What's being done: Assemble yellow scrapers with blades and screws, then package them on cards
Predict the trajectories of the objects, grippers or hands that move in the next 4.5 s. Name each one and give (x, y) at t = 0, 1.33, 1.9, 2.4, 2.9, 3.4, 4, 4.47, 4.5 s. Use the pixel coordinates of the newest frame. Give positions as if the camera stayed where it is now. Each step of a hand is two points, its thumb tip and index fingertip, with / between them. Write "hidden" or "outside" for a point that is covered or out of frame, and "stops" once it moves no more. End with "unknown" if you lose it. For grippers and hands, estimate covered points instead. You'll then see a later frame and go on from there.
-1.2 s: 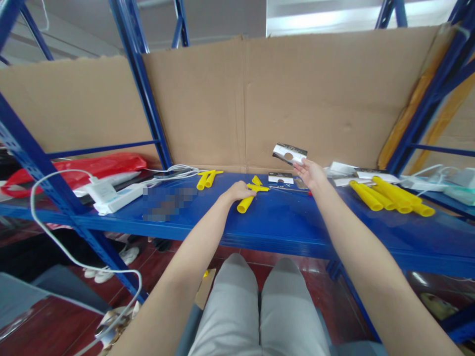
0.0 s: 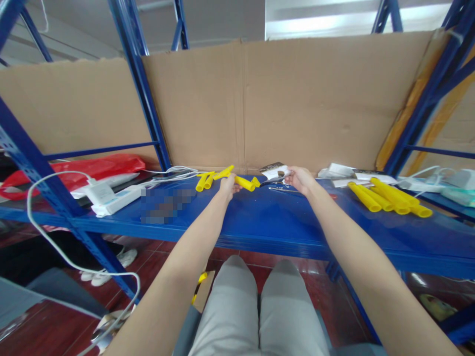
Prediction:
yellow scraper: (239, 181) hidden (266, 189) (278, 177) (270, 184) (264, 186) (260, 189) (257, 194) (257, 194)
black and white packaging card: (275, 172) (256, 181) (257, 179) (272, 167) (263, 170) (255, 169) (248, 172) (242, 174) (242, 174)
right hand: (286, 169)/(285, 168) (267, 179)/(267, 178) (258, 180)/(263, 177) (274, 167)/(279, 165) (264, 173)/(273, 167) (258, 175)/(268, 162) (254, 181)/(261, 174) (252, 188)/(257, 184) (252, 188)/(257, 184)

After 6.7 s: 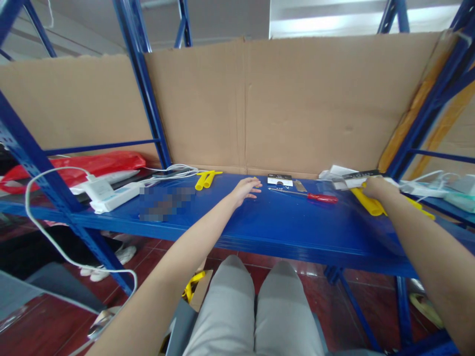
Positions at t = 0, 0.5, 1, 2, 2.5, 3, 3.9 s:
yellow scraper: (367, 185) hidden hidden (377, 203) stops
yellow scraper handle: (210, 178) (210, 178) (210, 178) hidden hidden (217, 173) (238, 185)
left hand: (259, 181)/(260, 180) (260, 192)/(263, 193) (260, 195)/(262, 199) (225, 175)/(223, 174) unknown
right hand: (362, 188)/(361, 187) (359, 186)/(357, 185) (355, 182)/(356, 182) (329, 181)/(329, 175) (325, 182)/(323, 177) (323, 183)/(322, 177) (321, 184)/(319, 179)

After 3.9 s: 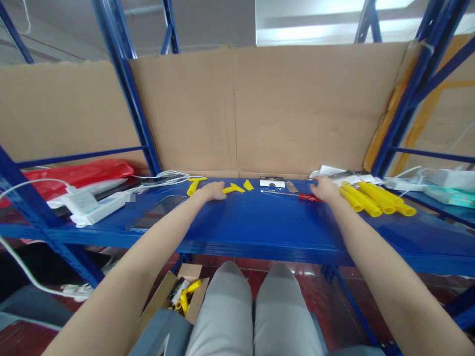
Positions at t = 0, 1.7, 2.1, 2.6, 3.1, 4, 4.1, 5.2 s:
yellow scraper handle: (230, 189) (241, 207) (241, 207) (240, 207) (241, 207) (241, 207) (241, 205) (247, 200)
metal scraper blade: (291, 187) (291, 187) (291, 187) (291, 187) (292, 186) (291, 177) (277, 184) (261, 195)
left hand: (224, 196)/(223, 189) (252, 201)/(254, 197) (253, 200)/(254, 197) (253, 201)/(255, 198) (254, 201)/(256, 199) (253, 203)/(256, 198) (251, 203)/(254, 199) (249, 200)/(252, 199)
right hand: (311, 185)/(310, 179) (296, 184)/(295, 182) (294, 183)/(297, 182) (293, 187)/(296, 187) (295, 187)/(299, 184) (296, 181)/(296, 183) (285, 185)/(285, 187) (266, 203)/(271, 201)

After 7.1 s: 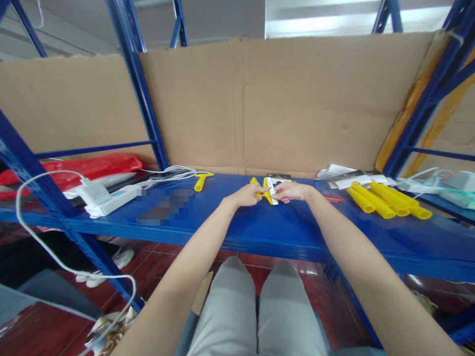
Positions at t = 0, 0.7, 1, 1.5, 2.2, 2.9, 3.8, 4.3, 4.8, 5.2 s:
right hand: (269, 200)/(277, 197) (268, 196)/(275, 196) (267, 194)/(275, 193) (270, 193)/(273, 191) (271, 187)/(272, 187) (277, 198)/(278, 197) (264, 188)/(272, 190) (263, 184)/(272, 188) (263, 190)/(271, 192) (262, 190)/(272, 195)

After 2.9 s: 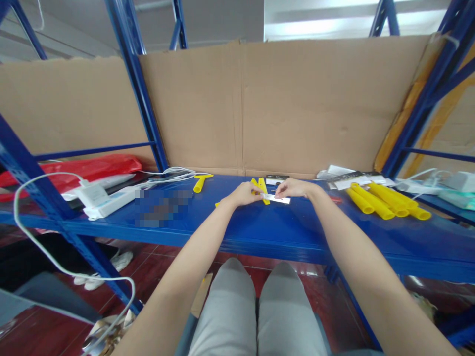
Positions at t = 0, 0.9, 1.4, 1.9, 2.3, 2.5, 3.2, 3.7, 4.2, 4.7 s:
metal scraper blade: (276, 199) (268, 189) (266, 187) (266, 187) (265, 187) (264, 187) (272, 199) (272, 198) (265, 189) (264, 189)
left hand: (261, 198)/(264, 194) (259, 196)/(264, 187) (258, 192)/(267, 184) (259, 192)/(267, 189) (258, 193)/(267, 189) (258, 195)/(266, 194) (261, 202)/(274, 199) (263, 201)/(272, 200) (259, 194)/(267, 194) (257, 194)/(264, 193)
right hand: (276, 199)/(277, 199) (263, 189)/(271, 191) (263, 186)/(271, 189) (262, 191)/(270, 194) (261, 192)/(271, 196) (261, 194)/(271, 198) (264, 190)/(271, 193) (263, 187)/(271, 192) (262, 195)/(269, 195) (261, 192)/(269, 196)

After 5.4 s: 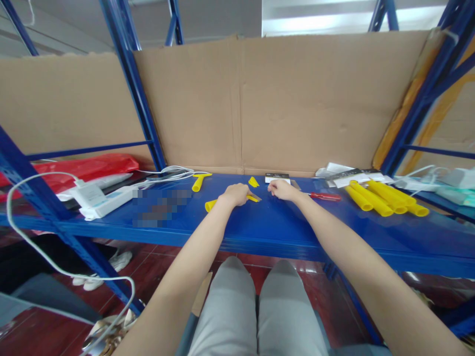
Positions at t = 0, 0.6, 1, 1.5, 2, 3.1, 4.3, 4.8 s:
small yellow clamp plate: (254, 182) (253, 182) (253, 182) (258, 175) (258, 185) (254, 194) (254, 196) (259, 187)
left hand: (246, 198)/(254, 196) (247, 197)/(251, 194) (247, 196)/(250, 192) (247, 196)/(252, 189) (247, 197)/(253, 184) (249, 198)/(254, 188) (247, 198)/(250, 197) (252, 189)/(256, 188)
right hand: (273, 191)/(269, 194) (258, 182)/(257, 184) (255, 183)/(257, 182) (263, 173)/(263, 174) (260, 177)/(261, 181) (254, 187)/(250, 184) (249, 193)/(251, 183) (257, 173)/(259, 181)

